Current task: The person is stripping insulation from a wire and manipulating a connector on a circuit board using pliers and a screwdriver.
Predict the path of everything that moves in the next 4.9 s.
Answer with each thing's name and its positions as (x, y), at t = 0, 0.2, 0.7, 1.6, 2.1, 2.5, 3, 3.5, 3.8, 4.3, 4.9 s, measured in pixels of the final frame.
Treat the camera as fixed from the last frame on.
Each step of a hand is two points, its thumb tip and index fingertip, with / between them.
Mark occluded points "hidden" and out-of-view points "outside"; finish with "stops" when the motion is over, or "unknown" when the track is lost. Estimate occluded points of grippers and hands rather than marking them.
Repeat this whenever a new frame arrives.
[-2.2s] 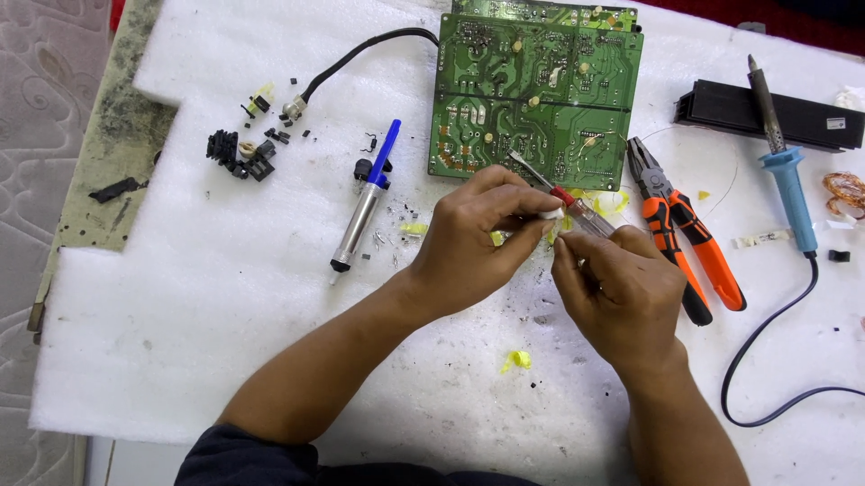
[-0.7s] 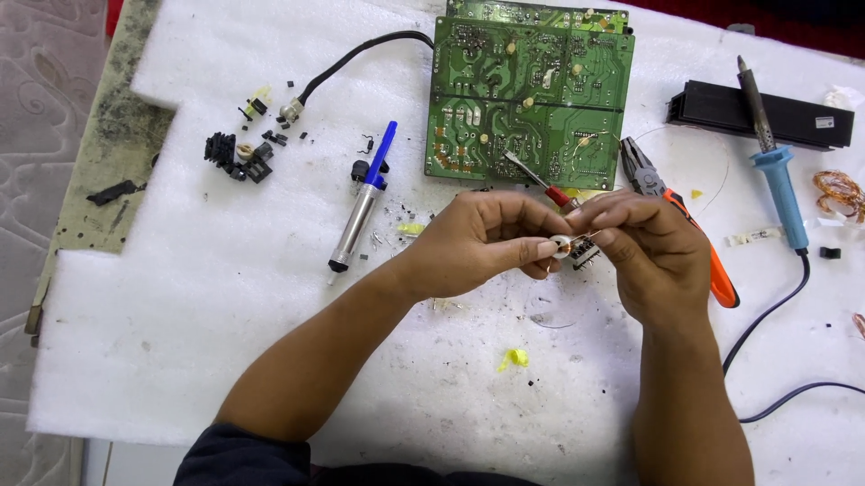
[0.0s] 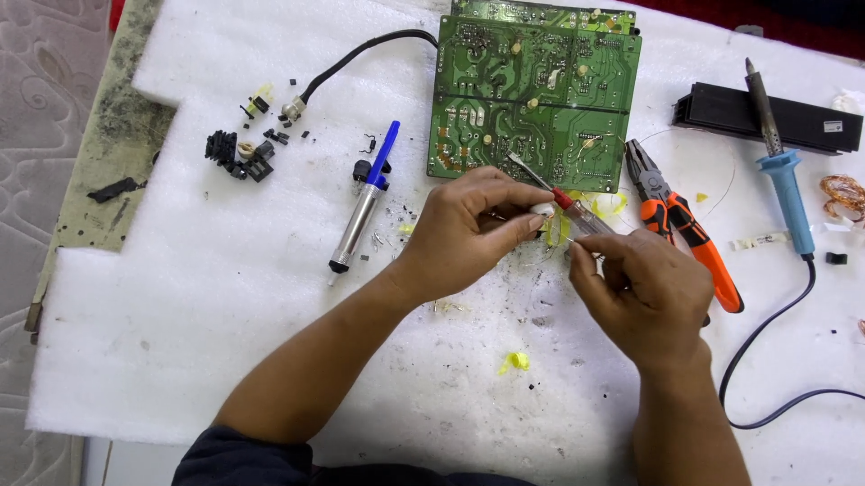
small white ring core: (542, 209) (557, 215) (552, 205) (529, 201) (556, 216) (543, 196) (565, 238) (536, 209) (538, 203) (548, 198) (536, 190)
thin copper wire: (564, 236) (564, 230) (559, 223) (570, 226) (562, 227) (557, 222) (582, 239) (603, 228) (565, 250) (548, 238) (555, 220)
left hand: (540, 219)/(551, 196) (550, 222)/(559, 198) (542, 211)/(553, 187) (533, 211)/(541, 197) (548, 219)/(560, 199) (536, 203)/(546, 183) (559, 235)/(576, 222) (534, 212)/(547, 201) (540, 210)/(546, 193) (541, 205)/(546, 181) (534, 200)/(540, 180)
right hand: (579, 241)/(583, 241) (570, 229)/(570, 233) (563, 230)/(564, 233) (612, 252)/(607, 232) (558, 234)/(558, 228) (563, 233)/(568, 233) (589, 231)/(588, 217) (682, 237)/(668, 229) (592, 265)/(583, 254) (559, 243)/(562, 250) (565, 234)/(569, 236)

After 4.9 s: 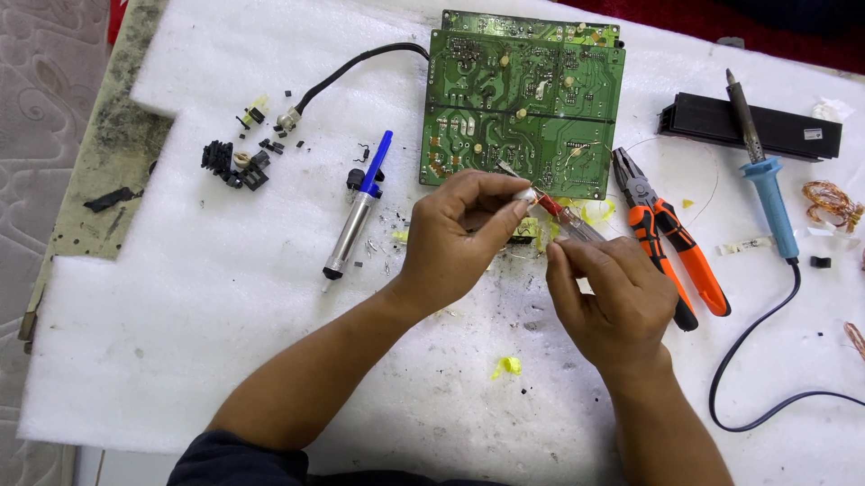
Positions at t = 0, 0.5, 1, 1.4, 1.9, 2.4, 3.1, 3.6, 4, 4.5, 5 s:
small white ring core: (524, 197) (544, 238) (542, 251) (535, 234) (535, 214) (540, 226) (537, 252) (507, 214) (520, 210) (547, 225) (542, 215)
thin copper wire: (543, 227) (538, 290) (571, 251) (560, 248) (551, 231) (569, 240) (560, 264) (563, 250) (537, 244) (555, 236) (549, 230)
left hand: (522, 207)/(527, 188) (540, 238)/(553, 226) (538, 250)/(550, 243) (536, 239)/(545, 223) (531, 220)/(536, 203) (538, 228)/(546, 215) (533, 251)/(540, 242) (503, 222)/(515, 204) (520, 216)/(530, 195) (545, 234)/(554, 209) (538, 224)/(549, 201)
right hand: (553, 240)/(556, 242) (601, 233)/(602, 207) (591, 251)/(588, 246) (583, 261)/(588, 254) (552, 242)/(558, 242) (589, 235)/(581, 232) (589, 257)/(583, 253) (614, 287)/(609, 289) (552, 279)/(552, 244) (558, 235)/(566, 241) (561, 237)/(559, 236)

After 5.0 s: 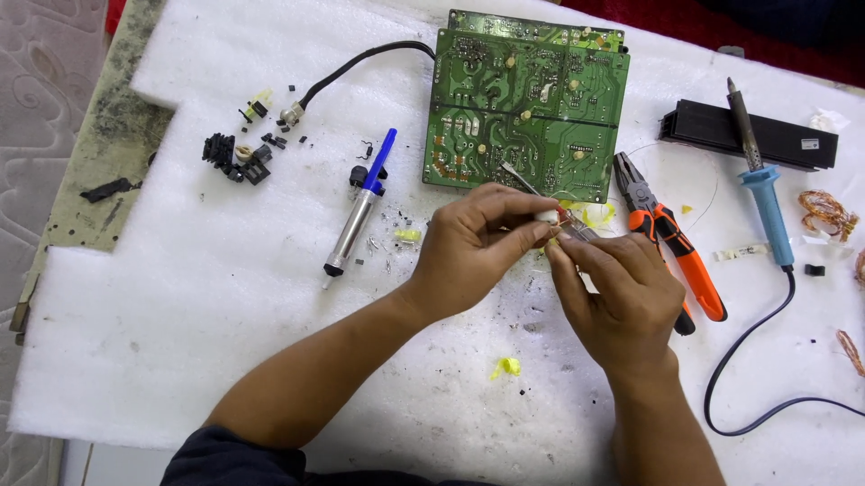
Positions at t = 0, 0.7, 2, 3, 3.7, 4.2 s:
small white ring core: (547, 217) (536, 242) (529, 202) (551, 227) (508, 174) (537, 205)
thin copper wire: (554, 232) (554, 249) (550, 241) (562, 237) (525, 208) (558, 225)
left hand: (544, 226)/(556, 203) (533, 242)/(548, 231) (530, 217)/(536, 194) (548, 234)/(553, 212) (506, 184)/(515, 169) (536, 212)/(541, 193)
right hand: (566, 240)/(564, 238) (582, 248)/(579, 243) (572, 268)/(581, 255) (552, 242)/(556, 243) (556, 251)/(561, 242) (549, 242)/(554, 239)

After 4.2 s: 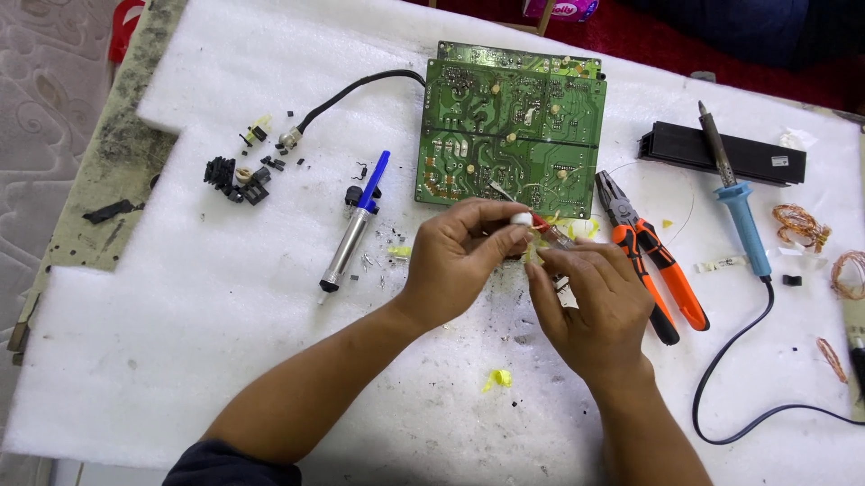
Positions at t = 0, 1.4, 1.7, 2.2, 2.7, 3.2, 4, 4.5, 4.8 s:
small white ring core: (522, 220) (508, 217) (490, 198) (525, 238) (537, 242) (532, 235) (525, 224) (531, 240) (507, 215)
thin copper wire: (542, 239) (581, 223) (561, 220) (521, 296) (554, 252) (544, 254) (541, 236) (563, 260) (558, 245)
left hand: (521, 227)/(525, 209) (503, 221)/(514, 214) (491, 204)/(499, 193) (527, 245)/(532, 233) (537, 253)/(536, 234) (530, 242)/(530, 223) (519, 231)/(532, 220) (523, 237)/(536, 231) (501, 218)/(513, 209)
right hand: (534, 255)/(538, 252) (652, 226)/(654, 225) (637, 239)/(641, 234) (560, 269)/(567, 245) (550, 261)/(557, 267) (550, 260)/(547, 264) (594, 249)/(594, 226) (594, 273)/(601, 294) (633, 279)/(605, 273)

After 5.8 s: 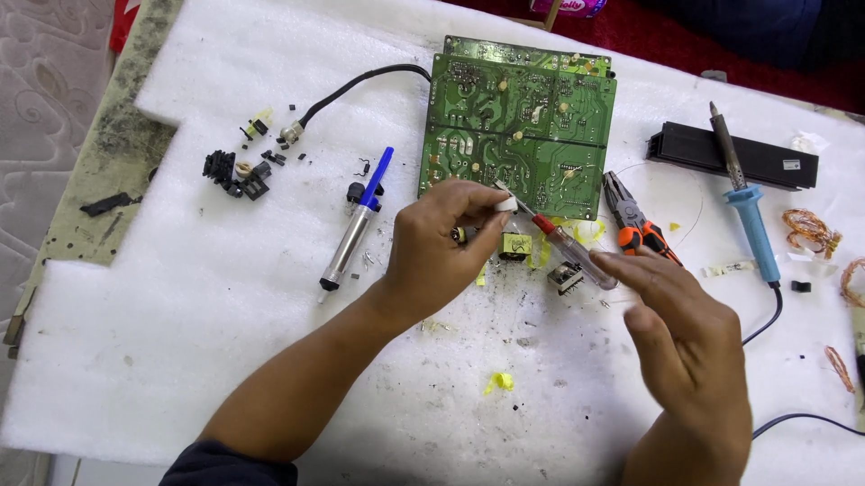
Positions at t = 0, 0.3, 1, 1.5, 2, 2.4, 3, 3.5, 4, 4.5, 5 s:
small white ring core: (506, 204) (524, 223) (526, 220) (519, 212) (503, 192) (500, 187) (526, 213) (540, 234) (534, 251) (512, 217) (533, 244)
thin copper wire: (556, 257) (545, 247) (548, 239) (544, 237) (535, 233) (530, 224) (540, 244) (550, 252) (592, 252) (604, 212) (552, 259)
left hand: (505, 217)/(504, 198) (522, 233)/(523, 215) (523, 236)/(523, 218) (515, 226)/(517, 208) (503, 210)/(511, 192) (499, 205)/(511, 188) (516, 225)/(527, 206) (526, 234)/(537, 213) (525, 251)/(542, 246) (504, 227)/(516, 216) (531, 252)/(537, 239)
right hand: (622, 308)/(600, 265) (541, 295)/(555, 271) (558, 251)/(564, 253) (558, 253)/(563, 251) (567, 253)/(567, 253) (555, 258)/(560, 253) (551, 265)/(553, 263) (553, 260)/(553, 255) (637, 232)/(617, 252) (732, 259)/(733, 202) (565, 271)/(569, 262)

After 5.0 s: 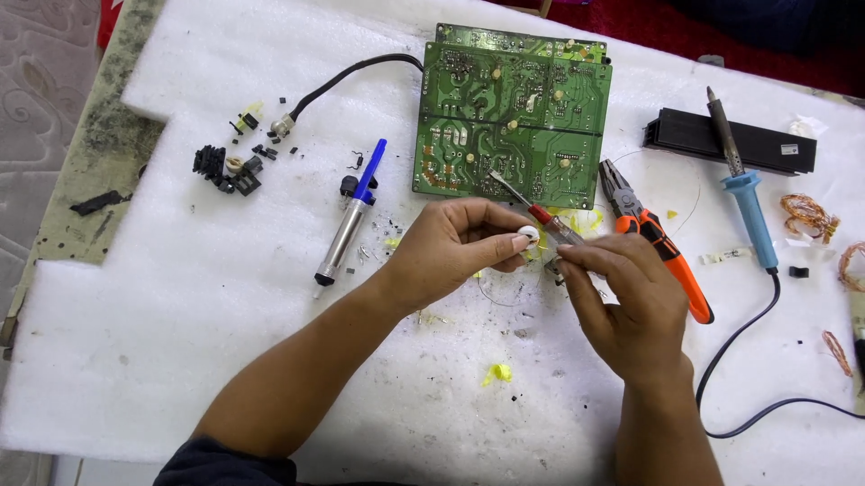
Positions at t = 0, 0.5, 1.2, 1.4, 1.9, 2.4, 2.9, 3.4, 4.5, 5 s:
small white ring core: (528, 235) (525, 221) (545, 259) (542, 260) (498, 204) (433, 135) (525, 220) (545, 244) (537, 239) (529, 257)
thin copper wire: (547, 250) (545, 244) (561, 268) (567, 263) (556, 252) (543, 218) (548, 242) (552, 259) (560, 244) (571, 279)
left hand: (526, 243)/(533, 230) (522, 230)/(526, 211) (535, 257)/(550, 249) (531, 258)/(547, 253) (489, 213)/(497, 198) (432, 147)/(429, 131) (523, 232)/(523, 214) (540, 253)/(543, 235) (529, 246)/(538, 232) (519, 261)/(533, 251)
right hand: (561, 262)/(565, 253) (554, 254)/(562, 250) (560, 270)/(564, 261) (587, 270)/(590, 276) (602, 306)/(604, 318) (678, 297)/(649, 286) (568, 276)/(564, 256) (557, 256)/(559, 265) (590, 256)/(576, 242) (584, 311)/(595, 310)

